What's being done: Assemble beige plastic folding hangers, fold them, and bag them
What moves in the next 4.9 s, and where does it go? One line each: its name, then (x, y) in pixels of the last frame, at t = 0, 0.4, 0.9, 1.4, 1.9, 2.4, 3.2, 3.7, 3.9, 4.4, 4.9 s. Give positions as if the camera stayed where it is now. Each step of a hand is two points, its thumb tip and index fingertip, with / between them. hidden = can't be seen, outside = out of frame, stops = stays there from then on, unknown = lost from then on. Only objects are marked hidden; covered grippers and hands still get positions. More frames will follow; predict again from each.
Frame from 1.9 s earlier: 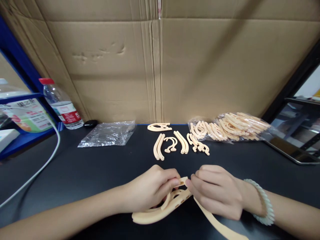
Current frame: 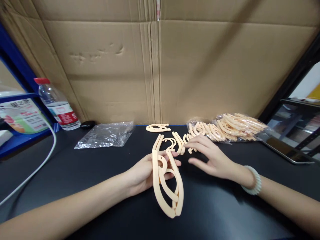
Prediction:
beige folding hanger: (167, 185) (169, 179) (172, 169) (169, 165) (169, 166) (160, 161) (162, 163) (163, 163) (163, 163) (164, 166) (169, 166)
curved beige hanger arm: hidden hidden hidden (194, 159) (196, 158) (193, 143) (184, 145) (181, 144) (182, 143) (185, 143) (185, 143)
left hand: (173, 160)/(176, 154) (168, 150)/(174, 153) (175, 160)/(176, 169) (168, 156)/(171, 161) (168, 158)/(171, 163) (162, 152)/(164, 155) (166, 153)/(166, 157) (166, 153)/(167, 156) (167, 153)/(167, 156) (172, 159)/(171, 161) (172, 160)/(173, 159)
right hand: (190, 163)/(184, 152) (178, 201)/(179, 190) (181, 185)/(186, 182) (184, 171)/(187, 175) (189, 169)/(187, 178) (194, 153)/(186, 153) (187, 152)/(182, 151) (184, 157)/(174, 149) (184, 159)/(174, 151) (185, 180)/(175, 180) (187, 159)/(179, 152)

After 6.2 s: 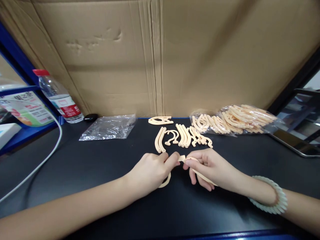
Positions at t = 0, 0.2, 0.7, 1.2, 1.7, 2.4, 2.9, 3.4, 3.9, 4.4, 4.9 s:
beige folding hanger: (169, 171) (168, 175) (159, 170) (166, 162) (167, 163) (168, 157) (162, 165) (149, 144) (147, 147) (152, 127) (152, 127)
beige hanger extension piece: (201, 173) (193, 169) (203, 128) (196, 133) hidden hidden hidden hidden hidden hidden hidden
beige hanger hook: hidden hidden hidden hidden hidden (194, 154) (194, 158) (192, 154) (186, 136) (174, 135) (173, 137)
left hand: (173, 163)/(173, 161) (175, 161)/(172, 168) (170, 142)/(167, 148) (165, 137)/(162, 143) (168, 140)/(164, 145) (182, 172)/(181, 172) (181, 176)/(174, 182) (171, 159)/(171, 159) (151, 151)/(157, 153) (146, 133)/(149, 130) (146, 135)/(150, 131)
right hand: (183, 160)/(186, 172) (186, 168)/(191, 180) (210, 129)/(201, 129) (206, 138)/(191, 133) (187, 180)/(177, 168) (187, 174)/(186, 173) (186, 180)/(186, 180) (186, 167)/(180, 162) (183, 145)/(178, 142) (170, 134)/(166, 132) (162, 123)/(161, 116)

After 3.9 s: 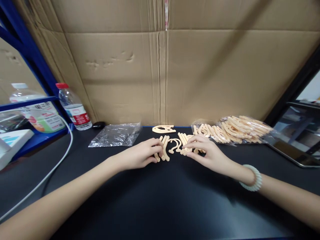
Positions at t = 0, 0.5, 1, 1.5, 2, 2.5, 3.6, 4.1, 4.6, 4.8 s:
beige folding hanger: (157, 153) (162, 136) stops
beige folding hanger: (163, 129) (163, 129) (162, 129) (164, 129) (170, 124) (192, 131) (177, 154) (180, 159) (172, 171) (170, 185)
beige hanger hook: (189, 145) (177, 144) stops
beige hanger extension piece: hidden hidden hidden hidden hidden hidden hidden (208, 136) (205, 145) (207, 156)
left hand: (157, 158)/(162, 160) (152, 141)/(155, 138) (152, 142)/(156, 139) (153, 143)/(157, 140) (158, 147)/(161, 142) (167, 152)/(168, 147) (170, 147)/(170, 152) (176, 156)/(177, 162) (182, 155)/(188, 168) (190, 168)/(187, 172)
right hand: (187, 153)/(182, 150) (174, 142)/(170, 140) (166, 132)/(164, 125) (166, 130)/(167, 127) (173, 129)/(173, 119) (198, 140)/(194, 124) (201, 148)/(201, 148) (202, 147)/(200, 142) (192, 161)/(192, 159) (190, 166)/(189, 167)

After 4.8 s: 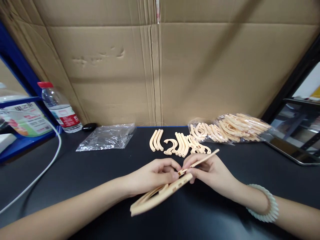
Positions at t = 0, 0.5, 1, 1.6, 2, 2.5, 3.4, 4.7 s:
beige folding hanger: (162, 193) (163, 202) (155, 174) (164, 174) (169, 171) (173, 162) (169, 162) (166, 164)
beige hanger extension piece: (204, 159) (212, 192) (209, 122) (199, 136) hidden hidden hidden hidden
left hand: (185, 174)/(183, 177) (184, 178)/(180, 194) (172, 151)/(177, 158) (170, 154)/(175, 148) (166, 142)/(175, 151) (175, 158)/(175, 160) (169, 152)/(170, 157) (167, 154)/(170, 158)
right hand: (185, 171)/(185, 171) (192, 182)/(183, 187) (209, 130)/(202, 119) (198, 141)/(193, 136) (179, 190)/(175, 182) (185, 171)/(179, 168) (188, 167)/(189, 175) (186, 174)/(191, 181)

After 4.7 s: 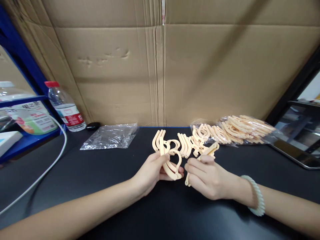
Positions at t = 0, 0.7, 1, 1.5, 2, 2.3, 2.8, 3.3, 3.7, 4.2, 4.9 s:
beige folding hanger: (170, 164) (167, 159) (171, 163) (174, 170) (170, 165) (176, 168) (164, 182) (165, 173) (171, 168) (177, 170) (169, 173)
curved beige hanger arm: (200, 160) (186, 146) (189, 141) stops
beige hanger extension piece: hidden hidden hidden hidden (205, 179) (207, 186) (202, 157) (201, 142) hidden hidden hidden
beige hanger hook: hidden hidden hidden hidden hidden hidden hidden hidden hidden (195, 162) (195, 171)
left hand: (170, 154)/(174, 158) (169, 151)/(172, 153) (175, 153)/(175, 159) (179, 160)/(179, 158) (167, 159)/(174, 151) (169, 169)/(174, 170) (173, 161)/(172, 171) (166, 146)/(164, 152) (166, 146)/(165, 151) (175, 168)/(178, 158) (186, 189)/(177, 192)
right hand: (190, 174)/(195, 182) (191, 146)/(182, 147) (188, 159)/(178, 153) (190, 165)/(181, 160) (188, 158)/(186, 162) (185, 167)/(185, 179) (199, 160)/(196, 165) (206, 144)/(194, 144) (194, 172)/(183, 161) (190, 184)/(189, 181) (187, 194)/(192, 194)

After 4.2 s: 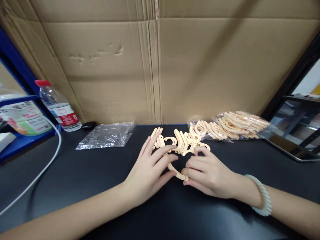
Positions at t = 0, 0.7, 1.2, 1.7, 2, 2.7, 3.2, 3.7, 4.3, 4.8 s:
beige folding hanger: (173, 167) (164, 170) (147, 134) (147, 135) (149, 136) (149, 137) (150, 134) (150, 134) (150, 139) (150, 140)
beige hanger hook: (190, 159) (190, 167) (187, 144) (169, 145) (168, 140) (167, 137) stops
left hand: (171, 165)/(174, 155) (181, 185)/(173, 188) (148, 143)/(153, 147) (156, 149)/(163, 143) (157, 149)/(164, 147) (159, 150)/(164, 147) (159, 149)/(164, 147) (161, 147)/(165, 144) (146, 147)/(150, 144) (149, 151)/(153, 147)
right hand: (186, 179)/(184, 177) (181, 190)/(187, 189) (181, 154)/(180, 152) (168, 150)/(166, 149) (165, 148)/(165, 147) (175, 147)/(174, 146) (194, 156)/(188, 145) (194, 149)/(188, 142) (203, 143)/(213, 153) (198, 154)/(208, 161)

